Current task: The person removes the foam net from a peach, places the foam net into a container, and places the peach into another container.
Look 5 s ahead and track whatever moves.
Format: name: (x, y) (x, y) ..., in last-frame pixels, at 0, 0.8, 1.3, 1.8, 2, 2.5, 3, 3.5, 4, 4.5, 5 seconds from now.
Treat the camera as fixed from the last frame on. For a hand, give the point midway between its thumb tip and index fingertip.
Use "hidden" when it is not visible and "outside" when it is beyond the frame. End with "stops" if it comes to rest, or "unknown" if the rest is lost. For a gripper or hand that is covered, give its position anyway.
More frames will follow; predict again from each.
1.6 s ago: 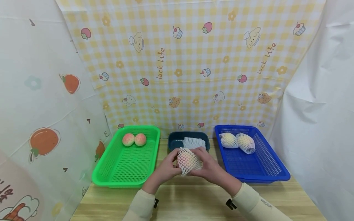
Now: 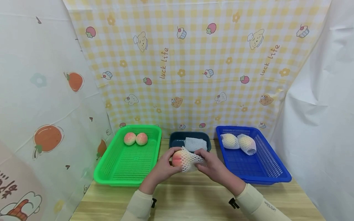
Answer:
pink and yellow peach: (181, 160) (176, 158) (172, 158) (171, 157) (171, 157) (169, 156) (168, 155) (166, 155) (167, 155) (169, 155) (157, 150)
white foam net: (190, 159) (192, 151) (187, 134) (182, 130) (180, 134) (178, 143) (179, 144) (178, 144) (183, 144) stops
left hand: (181, 159) (177, 156) (173, 155) (172, 155) (172, 155) (170, 154) (169, 153) (167, 153) (168, 152) (168, 153) (158, 149)
right hand: (192, 162) (197, 155) (192, 134) (185, 130) (182, 132) (178, 145) (179, 147) (179, 146) (183, 140) (191, 153) (195, 161)

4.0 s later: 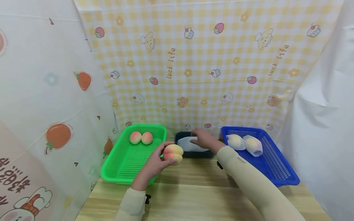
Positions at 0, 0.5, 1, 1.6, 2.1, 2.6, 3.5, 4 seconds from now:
pink and yellow peach: (173, 154) (175, 155) (164, 150) (143, 142) (133, 138) (131, 140) (132, 147) hidden
left hand: (174, 151) (174, 153) (164, 148) (144, 142) (134, 137) (131, 137) (131, 144) unknown
right hand: (189, 140) (197, 153) (201, 162) (202, 169) (203, 171) (204, 173) (203, 175) (203, 176)

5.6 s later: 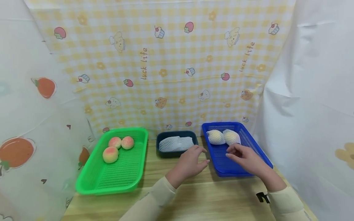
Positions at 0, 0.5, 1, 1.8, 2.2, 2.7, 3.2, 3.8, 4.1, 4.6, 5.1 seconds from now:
yellow peach: (232, 138) (232, 138) (232, 138) (232, 138) (232, 138) (229, 137) (229, 137) (230, 133) (228, 135) (225, 136) (212, 143)
white foam net: (232, 139) (232, 139) (232, 139) (232, 139) (233, 140) (230, 138) (229, 139) (230, 135) (227, 137) (224, 138) (210, 144)
left hand: (206, 158) (219, 160) (221, 161) (222, 161) (221, 162) (222, 163) (222, 163) (222, 163) (222, 163) (221, 163) (196, 152)
right hand: (225, 155) (227, 156) (227, 156) (231, 140) (229, 133) (226, 137) (229, 139) (228, 134) (225, 134) (221, 135) (207, 143)

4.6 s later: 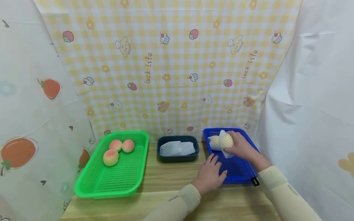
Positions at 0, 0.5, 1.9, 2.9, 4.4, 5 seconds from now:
yellow peach: (227, 141) (214, 148) (176, 176) (177, 182) stops
white foam net: (227, 143) (212, 149) (175, 176) (176, 182) stops
left hand: (222, 168) (198, 157) (158, 158) (160, 160) (159, 164) (159, 164)
right hand: (223, 141) (209, 148) (174, 179) stops

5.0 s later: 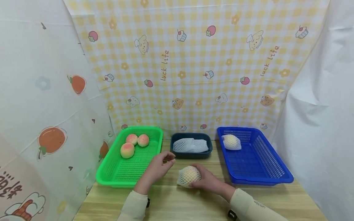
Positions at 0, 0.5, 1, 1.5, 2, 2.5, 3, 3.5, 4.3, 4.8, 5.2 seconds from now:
yellow peach: (191, 176) (196, 158) (196, 157) (195, 160) (193, 159) (189, 160) (186, 158) (183, 158) (183, 159) (177, 157) (176, 157)
white foam net: (189, 177) (194, 158) (194, 158) (193, 160) (193, 160) (192, 160) (191, 158) (191, 157) (193, 158) (197, 154) (198, 137)
left hand: (173, 160) (172, 159) (176, 160) (183, 161) (185, 161) (186, 161) (183, 159) (181, 157) (182, 157) (177, 156) (175, 155)
right hand: (188, 174) (192, 158) (192, 157) (190, 160) (188, 160) (188, 160) (188, 159) (191, 161) (191, 163) (200, 158) (201, 136)

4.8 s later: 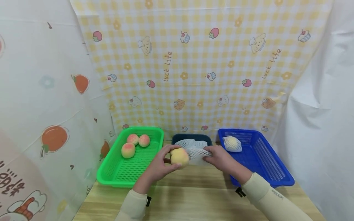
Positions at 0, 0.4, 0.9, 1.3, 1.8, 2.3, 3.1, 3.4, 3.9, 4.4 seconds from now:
yellow peach: (179, 157) (178, 157) (176, 157) (174, 157) (174, 157) (171, 155) (170, 155) (171, 156) stops
white foam net: (199, 155) (200, 138) (193, 132) (192, 140) (192, 144) (191, 146) (194, 145) (195, 145) (198, 145) (198, 145)
left hand: (179, 156) (176, 155) (175, 155) (173, 155) stops
right hand: (201, 158) (202, 137) (197, 133) (195, 138) (193, 147) (191, 149) (193, 145) (194, 142) (197, 144) (201, 158)

